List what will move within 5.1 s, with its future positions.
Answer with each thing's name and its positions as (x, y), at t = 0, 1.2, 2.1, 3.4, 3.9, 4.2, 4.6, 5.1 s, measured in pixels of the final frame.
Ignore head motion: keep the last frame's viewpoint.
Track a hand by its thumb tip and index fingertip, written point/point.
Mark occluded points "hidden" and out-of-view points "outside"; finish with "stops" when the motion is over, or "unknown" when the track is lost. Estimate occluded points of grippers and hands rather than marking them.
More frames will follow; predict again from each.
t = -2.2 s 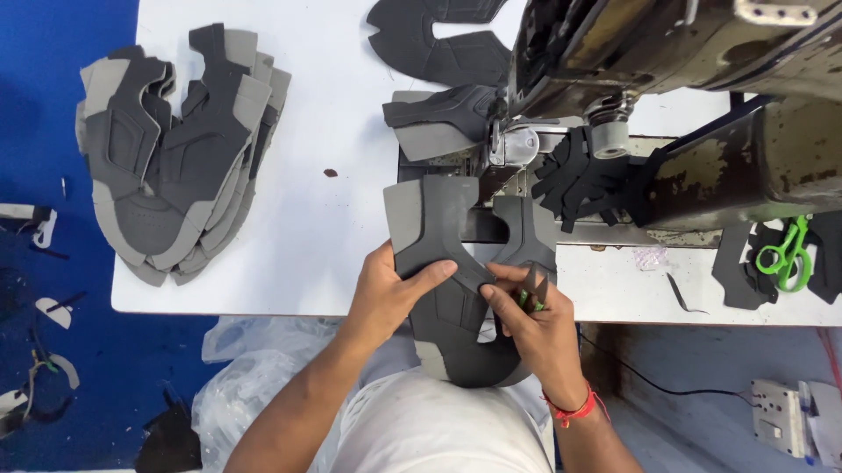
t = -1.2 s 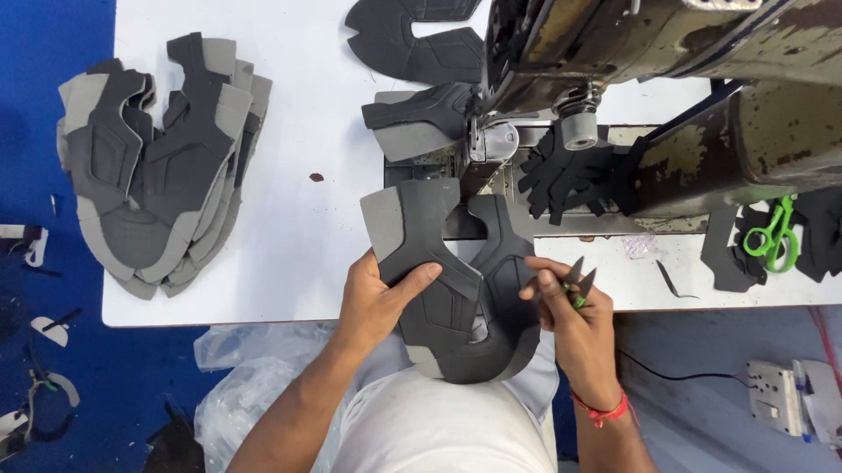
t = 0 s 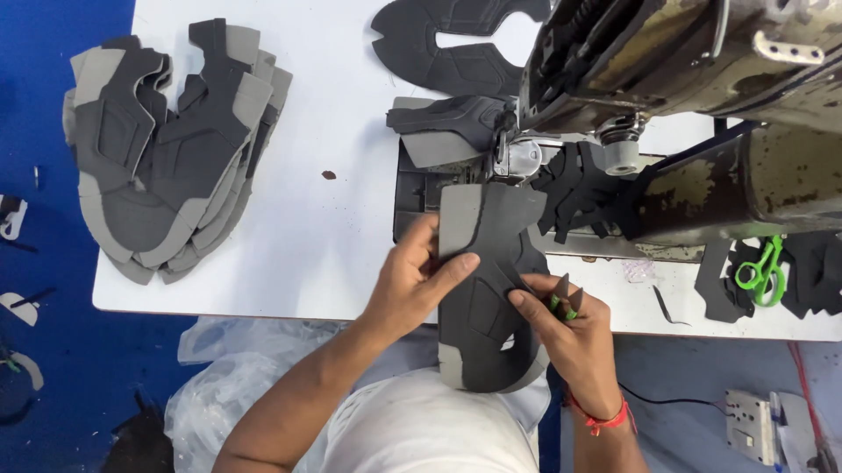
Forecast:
black and grey shoe upper: (487, 289) (503, 286) (499, 261) (505, 230) (497, 209) (478, 190) (464, 198) (442, 203)
green-handled thread snips: (564, 301) (560, 323) (563, 306) (577, 250) (576, 215) (562, 209) (557, 210) (549, 214)
left hand: (474, 263)/(468, 228) (483, 249)/(480, 236) (490, 209)/(487, 201) (487, 197)/(467, 167) (483, 167)/(462, 161) (491, 135)/(493, 111) (494, 152)/(487, 103) (496, 178)/(479, 128)
right hand: (517, 299)/(519, 284) (519, 315)/(521, 298) (518, 298)/(522, 283) (529, 249)/(533, 234) (526, 215)/(534, 207) (517, 207)/(527, 201) (511, 200)/(521, 195) (505, 210)/(515, 195)

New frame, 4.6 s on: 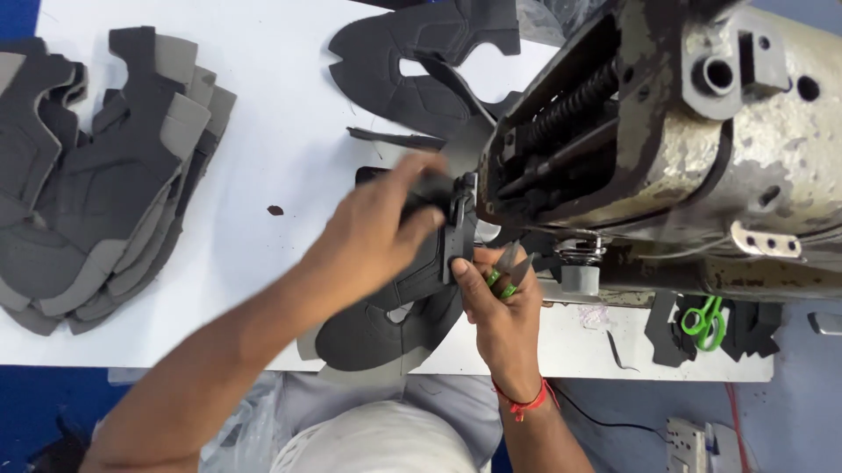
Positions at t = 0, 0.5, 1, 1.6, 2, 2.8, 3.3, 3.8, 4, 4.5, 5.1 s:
black and grey shoe upper: (401, 282) (373, 289) (371, 264) (432, 270) (443, 269) (449, 266) (437, 281) (391, 348) (391, 348) (391, 348) (447, 266)
black and grey shoe upper: (434, 108) (434, 108) (434, 108) (434, 108) (434, 108) (380, 140) (359, 122) (188, 99) (188, 88) (311, 54) hidden
green-handled thread snips: (507, 276) (499, 279) (495, 259) (558, 313) (575, 347) (607, 291) (606, 301) (491, 302) (421, 303) (350, 331) (521, 310)
left hand: (440, 217)/(433, 160) (442, 246)/(425, 186) (437, 227)/(438, 154) (429, 227)/(403, 187) (430, 233)/(404, 197) (335, 110)/(348, 121) (343, 131)/(335, 158) (235, 149)/(126, 105) (273, 185)/(139, 135) (303, 105)/outside (437, 300)/(427, 225)
right hand: (459, 263)/(470, 257) (453, 273)/(464, 255) (455, 240)/(464, 237) (524, 302)/(545, 275) (523, 326)/(588, 282) (563, 275)/(573, 246) (559, 280)/(575, 255) (585, 337)/(574, 304) (387, 311)/(425, 277) (312, 342)/(349, 312) (482, 295)/(508, 246)

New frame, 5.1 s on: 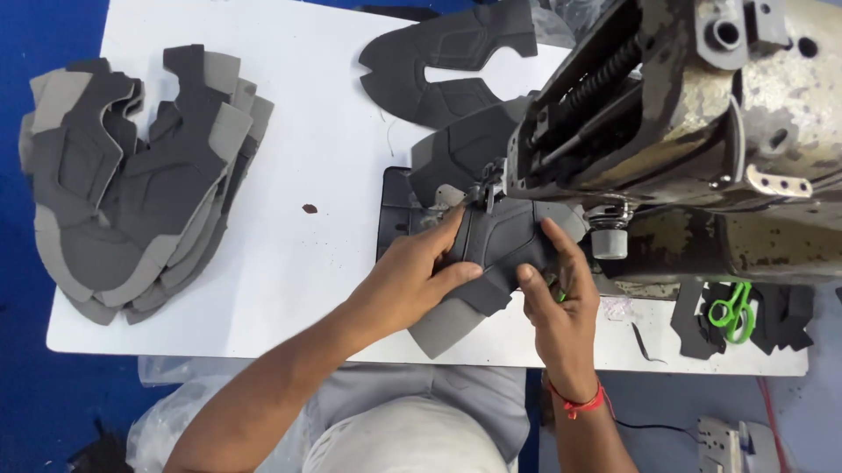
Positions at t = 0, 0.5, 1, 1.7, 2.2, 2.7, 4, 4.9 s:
black and grey shoe upper: (489, 236) (486, 224) (475, 192) (475, 188) (464, 187) (472, 209) (468, 162) (448, 178)
green-handled thread snips: (558, 282) (560, 254) (567, 228) (575, 226) (560, 223) (550, 228) (563, 236) (531, 297)
left hand: (480, 269)/(468, 201) (483, 248)/(463, 183) (496, 217)/(468, 150) (486, 219)/(465, 158) (480, 219)/(460, 153) (472, 187)/(500, 146) (474, 193)/(477, 130) (443, 272)/(420, 213)
right hand: (520, 269)/(544, 224) (517, 243)/(533, 208) (529, 212)/(530, 208) (533, 207)/(534, 202) (514, 229)/(521, 216) (503, 225)/(519, 226) (526, 222)/(532, 202) (591, 225)/(593, 199)

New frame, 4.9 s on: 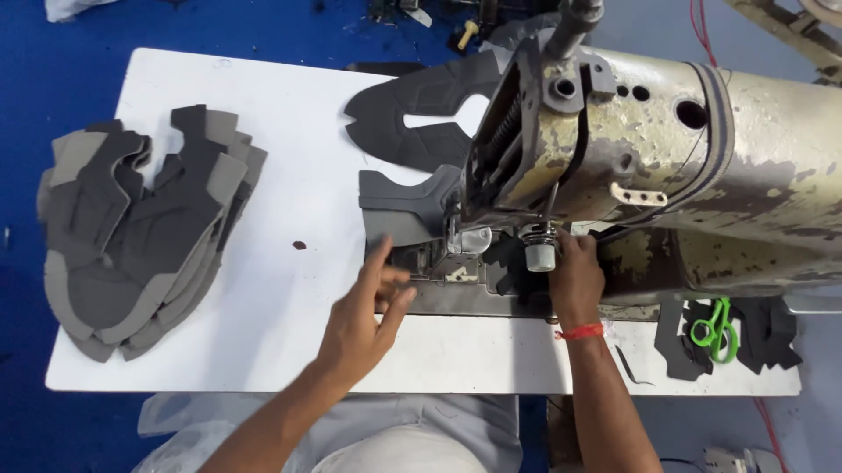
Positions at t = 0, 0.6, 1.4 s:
green-handled thread snips: (498, 320) (482, 358) (523, 386)
black Y-shaped trim piece: hidden (464, 330) (453, 389)
left hand: (413, 298)/(391, 244) (464, 349)/(470, 313) (134, 245)/(88, 244)
right hand: (560, 254)/(560, 230) (475, 355)/(477, 336) (485, 389)/(491, 392)

